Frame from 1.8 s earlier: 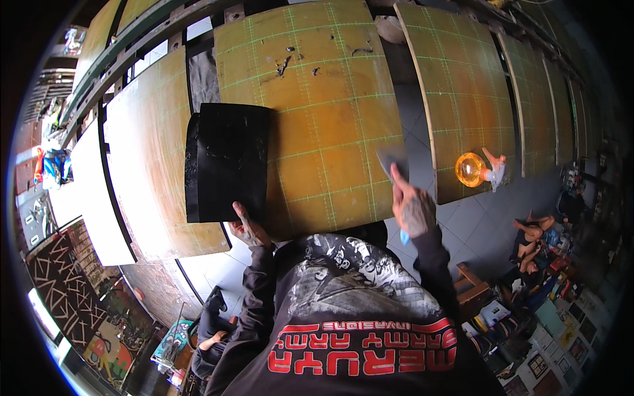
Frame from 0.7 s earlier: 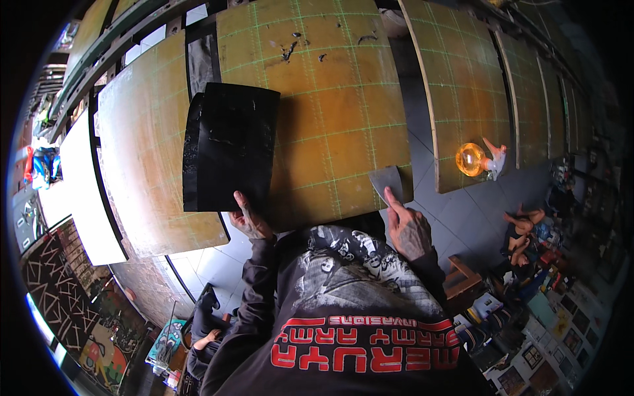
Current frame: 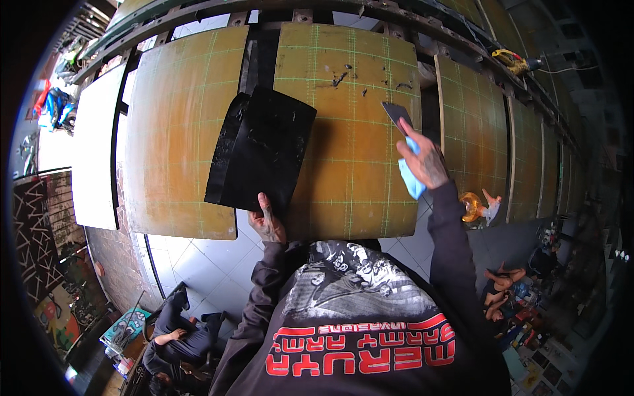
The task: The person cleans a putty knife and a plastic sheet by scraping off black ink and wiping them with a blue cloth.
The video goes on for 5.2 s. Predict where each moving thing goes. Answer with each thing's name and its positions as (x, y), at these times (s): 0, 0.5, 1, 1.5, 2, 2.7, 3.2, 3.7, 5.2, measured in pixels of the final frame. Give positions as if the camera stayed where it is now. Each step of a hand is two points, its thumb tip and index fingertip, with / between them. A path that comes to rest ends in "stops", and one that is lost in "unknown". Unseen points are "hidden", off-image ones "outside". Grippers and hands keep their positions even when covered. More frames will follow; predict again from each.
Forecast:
black plastic sheet: (261, 150) (278, 152) (317, 179) stops
metal putty knife: (402, 125) (427, 191) (470, 165) (475, 137) (478, 140) (517, 157) (483, 154) (511, 148) (584, 114)
blue cloth: (410, 174) (413, 237) (439, 208) (425, 190) (428, 173) (460, 172) (454, 177) (481, 175) (575, 151)
left hand: (261, 194)/(264, 190) (267, 197)/(270, 194) (290, 202)/(276, 216) (401, 201)/(380, 184) (439, 189)/(429, 173) (435, 154)/(426, 154) (453, 147)/(448, 146) (476, 138)/(463, 106) (577, 155)/(562, 145)
right hand: (402, 146)/(403, 121) (412, 225)/(425, 190) (452, 197)/(464, 167) (445, 170)/(468, 141) (451, 169)/(477, 141) (492, 158)/(481, 152) (460, 172)/(457, 168) (491, 159)/(485, 156) (586, 167)/(570, 143)

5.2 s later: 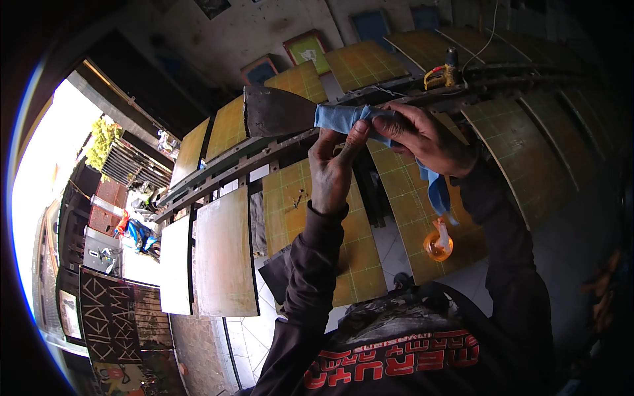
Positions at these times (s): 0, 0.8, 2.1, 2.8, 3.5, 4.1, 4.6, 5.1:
metal putty knife: (307, 115) (339, 169) (279, 130) (286, 131) hidden hidden hidden hidden
blue cloth: (371, 125) (392, 153) (372, 126) (336, 122) (347, 133) (366, 128) (357, 122) (372, 125)
left hand: (364, 128)/(366, 136) (384, 184)/(370, 149) (343, 121)/(315, 95) (338, 117)/(312, 110) (335, 118)/(309, 106) (334, 108)/(324, 93) (347, 114)/(322, 100) (330, 118)/(330, 96)
right hand: (381, 121)/(373, 123) (420, 125)/(415, 124) (409, 155)/(389, 137) (384, 160)/(399, 96) (359, 137)/(371, 130) (389, 147)/(395, 140) (390, 119)/(398, 120) (406, 115)/(399, 95)

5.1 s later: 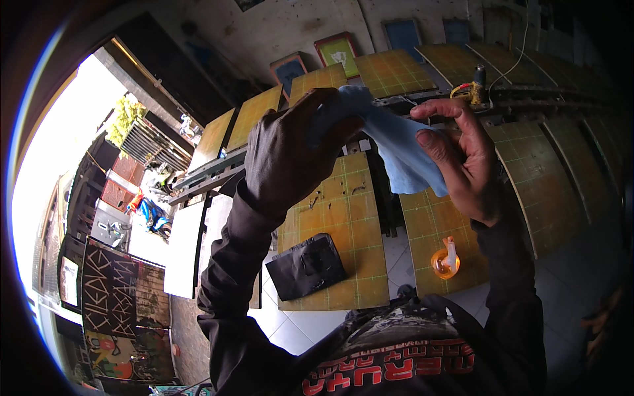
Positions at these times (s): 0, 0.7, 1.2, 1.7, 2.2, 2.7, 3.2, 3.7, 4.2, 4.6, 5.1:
metal putty knife: hidden hidden (275, 182) hidden hidden hidden (319, 206) (325, 202) (328, 199) (330, 198) (345, 246)
blue cloth: (392, 141) (387, 169) (402, 158) (401, 139) (417, 188) (396, 148) (373, 123) (379, 132) (395, 173) (402, 188) (405, 267)
left hand: (352, 129)/(355, 108) (358, 173)/(356, 125) (366, 192)/(380, 134) (362, 198)/(369, 139) (351, 214)/(374, 164) (353, 175)/(359, 120) (368, 137)/(338, 114) (364, 146)/(345, 127) (376, 164)/(382, 144) (388, 214)/(385, 187) (404, 271)/(395, 264)
right hand: (427, 135)/(422, 114) (447, 171)/(420, 129) (428, 101)/(421, 96) (432, 85)/(432, 95) (417, 123)/(405, 122) (439, 161)/(432, 86) (406, 158)/(406, 114) (417, 177)/(397, 163) (412, 159)/(404, 154) (409, 176)/(406, 170) (430, 254)/(416, 245)

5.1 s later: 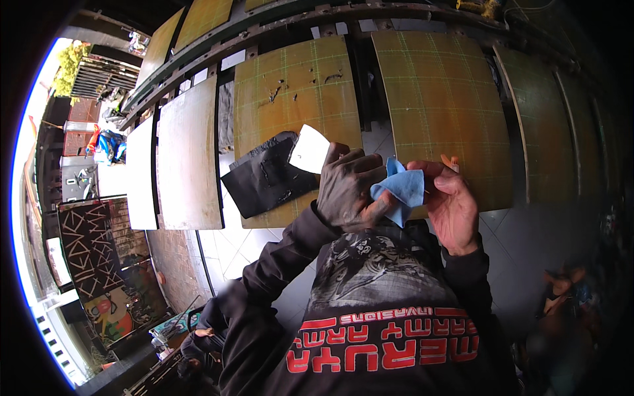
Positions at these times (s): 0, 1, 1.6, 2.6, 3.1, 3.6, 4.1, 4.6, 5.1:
metal putty knife: (317, 154) (339, 207) (338, 219) (329, 219) (332, 228) (340, 213) hidden hidden hidden
blue cloth: (399, 190) (387, 253) (389, 249) (398, 250) (393, 273) (383, 262) (318, 194) (225, 184) (247, 195)
left hand: (399, 197)/(384, 181) (377, 257)/(382, 236) (378, 251)/(386, 228) (394, 250)/(388, 233) (386, 256)/(388, 239) (382, 243)/(388, 233) (303, 174)/(319, 174) (225, 181)/(223, 164) (237, 183)/(249, 178)
right hand: (435, 180)/(417, 163) (397, 225)/(386, 222) (416, 227)/(414, 224) (409, 228)/(412, 224) (394, 258)/(396, 253) (375, 241)/(377, 234) (337, 171)/(333, 164) (237, 156)/(239, 157) (257, 183)/(269, 160)

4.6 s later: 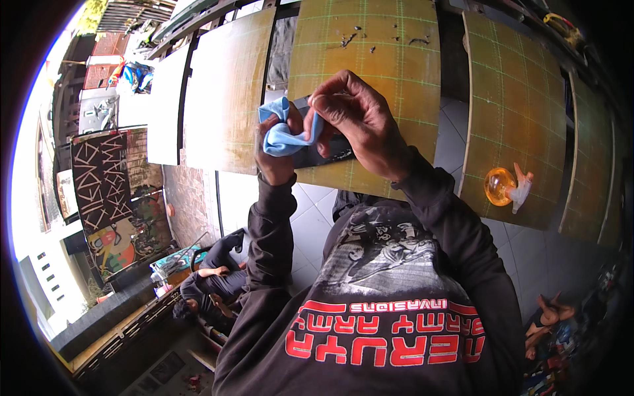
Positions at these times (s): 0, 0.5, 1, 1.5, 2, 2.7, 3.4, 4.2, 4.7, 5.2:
metal putty knife: hidden hidden hidden (290, 124) (304, 131) (306, 139) (305, 138) (302, 136) (305, 137) (304, 141)
blue cloth: (287, 134) (306, 149) (311, 155) (307, 154) (308, 167) (297, 177) (304, 172) (306, 171) (311, 172) (312, 173)
left hand: (282, 128)/(282, 108) (294, 132)/(308, 128) (296, 137)/(313, 146) (293, 132)/(311, 141) (303, 161)/(313, 152) (303, 166)/(312, 145) (304, 169)/(310, 149) (306, 165)/(306, 149) (305, 168)/(303, 155) (308, 174)/(304, 159)
right hand: (321, 104)/(319, 106) (334, 141)/(345, 115) (329, 136)/(319, 135) (343, 138)/(333, 147) (325, 146)/(321, 150) (309, 161)/(290, 138) (310, 147)/(320, 130) (316, 160)/(318, 159) (332, 165)/(322, 159) (331, 161)/(319, 157)

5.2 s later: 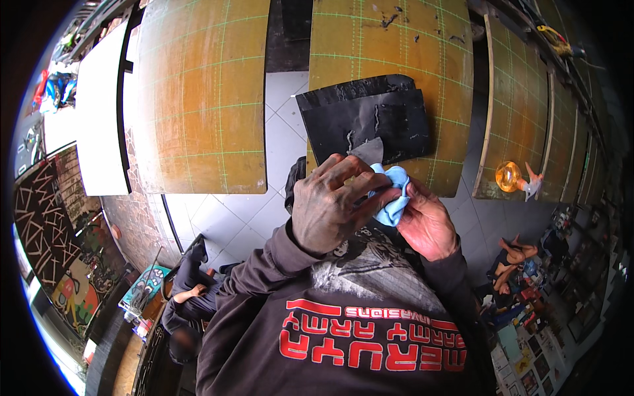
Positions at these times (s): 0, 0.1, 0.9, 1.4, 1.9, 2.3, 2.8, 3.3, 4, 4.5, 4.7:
metal putty knife: (369, 153) (370, 153) (371, 151) (371, 146) (367, 141) (366, 141) stops
blue cloth: (392, 196) (392, 197) (386, 206) (387, 195) (386, 187) (385, 186) (385, 178) (391, 178) (375, 170) (387, 168) (405, 172)
left hand: (390, 199)/(386, 182) (389, 195)/(385, 181) (380, 189)/(378, 166) (376, 181)/(369, 179) (370, 173)/(361, 176) (371, 172)/(361, 176) (355, 161)/(356, 175) (389, 173)/(366, 175) (350, 148)/(348, 179) (365, 149)/(364, 176) (385, 164)/(385, 182)
right hand: (418, 182)/(386, 172) (417, 184)/(389, 173) (401, 200)/(392, 189) (412, 188)/(409, 181) (406, 189)/(401, 188) (411, 165)/(387, 189) (419, 158)/(394, 162) (414, 164)/(406, 163) (425, 150)/(431, 177) (438, 145)/(428, 175) (433, 139)/(396, 162)

